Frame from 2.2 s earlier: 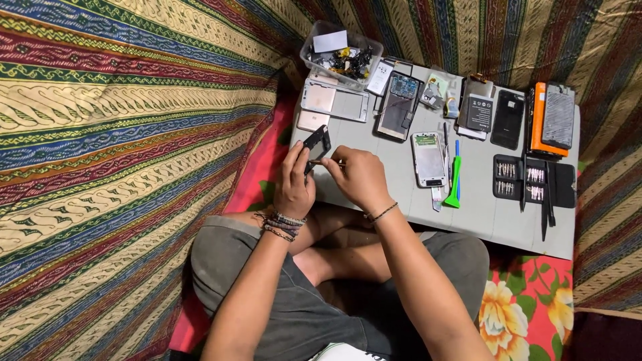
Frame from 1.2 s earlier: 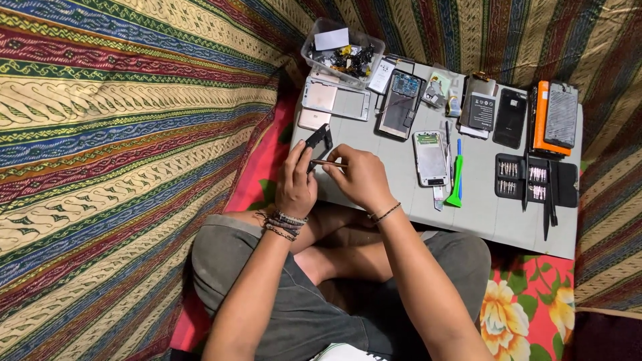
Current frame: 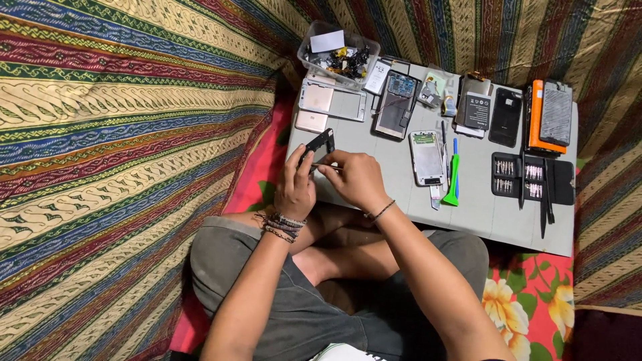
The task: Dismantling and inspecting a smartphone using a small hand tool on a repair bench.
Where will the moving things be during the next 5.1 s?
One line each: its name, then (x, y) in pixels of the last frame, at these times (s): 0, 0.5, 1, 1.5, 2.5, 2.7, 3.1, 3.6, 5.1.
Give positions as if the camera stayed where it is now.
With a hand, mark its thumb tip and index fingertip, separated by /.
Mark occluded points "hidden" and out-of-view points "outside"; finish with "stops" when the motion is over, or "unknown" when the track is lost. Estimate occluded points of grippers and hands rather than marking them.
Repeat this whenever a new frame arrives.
black smartphone without back cover: (318, 148) (321, 150) (322, 154) (325, 157) (326, 158) (325, 158) (325, 161) (325, 161) (332, 170)
small gold screwdriver: (329, 166) (330, 170) (356, 166) (371, 156) (364, 156) (365, 157) (384, 160) (383, 157) (385, 165)
left hand: (303, 171)/(313, 149) (308, 170)/(317, 150) (315, 171)/(309, 146) (324, 176)/(306, 149) (326, 177)/(311, 152) (327, 176)/(311, 150) (332, 181)/(312, 152) (333, 181)/(312, 152) (342, 188)/(313, 174)
right hand: (327, 169)/(328, 164) (327, 171)/(326, 166) (361, 178)/(357, 168) (366, 171)/(365, 162) (366, 170)/(373, 161) (366, 169)/(373, 163) (373, 170)/(376, 160) (376, 168)/(377, 162) (353, 182)/(346, 170)

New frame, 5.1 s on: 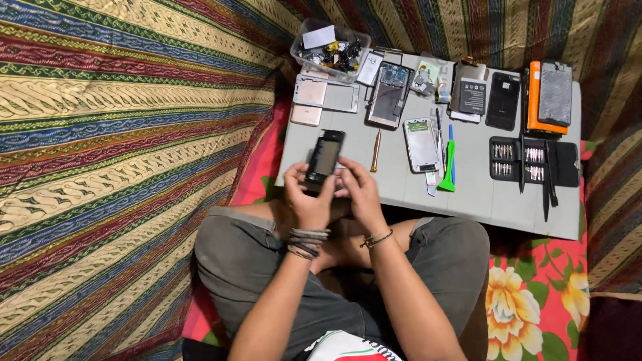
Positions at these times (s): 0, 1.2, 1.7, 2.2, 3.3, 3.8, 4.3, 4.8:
black smartphone without back cover: (324, 160) (353, 201) (358, 203) (354, 205) (344, 205) (347, 216) (348, 215) (345, 207)
left hand: (335, 177)/(305, 165) (334, 210)/(336, 215) (335, 212)/(338, 228) (338, 215)/(337, 223) (305, 193)/(322, 206) (332, 198)/(333, 220) (318, 197)/(331, 213) (339, 208)/(334, 219)
right hand: (345, 170)/(340, 160) (348, 224)/(348, 210) (355, 215)/(351, 218) (359, 211)/(352, 222) (383, 199)/(363, 206) (379, 202)/(366, 188) (380, 202)/(363, 191) (369, 206)/(362, 189)

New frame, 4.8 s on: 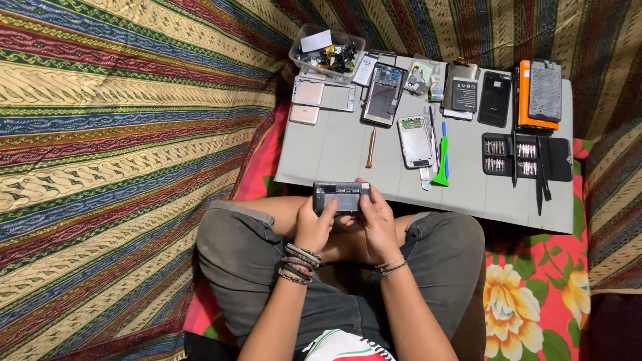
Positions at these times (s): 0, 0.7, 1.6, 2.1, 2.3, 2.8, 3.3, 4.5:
black smartphone without back cover: (342, 198) (347, 194) (343, 192) (339, 162) (331, 141) (314, 104) (309, 99) (310, 95)
left hand: (336, 198)/(332, 209) (326, 213)/(345, 188) (335, 208)/(330, 186) (306, 135)/(289, 115) (302, 127)/(285, 107) (308, 133)/(294, 116) stops
right hand: (365, 196)/(359, 181) (358, 202)/(354, 188) (350, 214)/(353, 192) (350, 187)/(356, 167) (340, 167)/(352, 148) (325, 127)/(335, 112) (323, 127)/(329, 112) (395, 161)/(416, 146)

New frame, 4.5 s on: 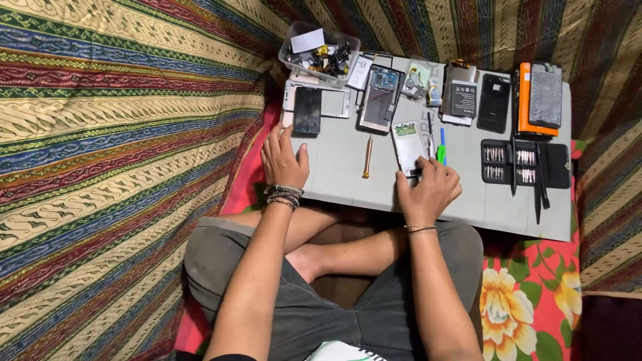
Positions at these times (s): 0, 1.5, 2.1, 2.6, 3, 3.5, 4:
opened phone with silver back and CAM2 lettering: (409, 148) (330, 170) (315, 178) (327, 226) (327, 201) (321, 196) (315, 192)
left hand: (305, 144)/(291, 126) (320, 170)/(324, 160) (299, 179)/(310, 166) (317, 212)/(332, 220) (286, 192)/(314, 191) (328, 211)/(309, 182) (327, 210)/(311, 180)
right hand: (396, 174)/(418, 160) (372, 191)/(353, 206) (350, 204)/(348, 191) (344, 219)/(345, 188) (349, 217)/(352, 192) (345, 219)/(337, 203) (339, 221)/(332, 202)

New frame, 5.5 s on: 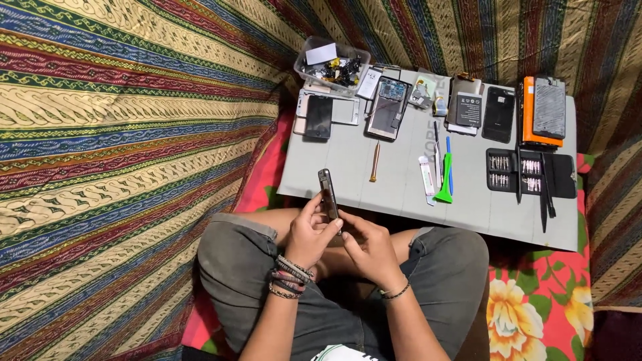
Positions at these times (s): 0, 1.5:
opened phone with silver back and CAM2 lettering: (329, 201) (343, 210)
left hand: (340, 223)/(321, 193) (344, 247)/(338, 200)

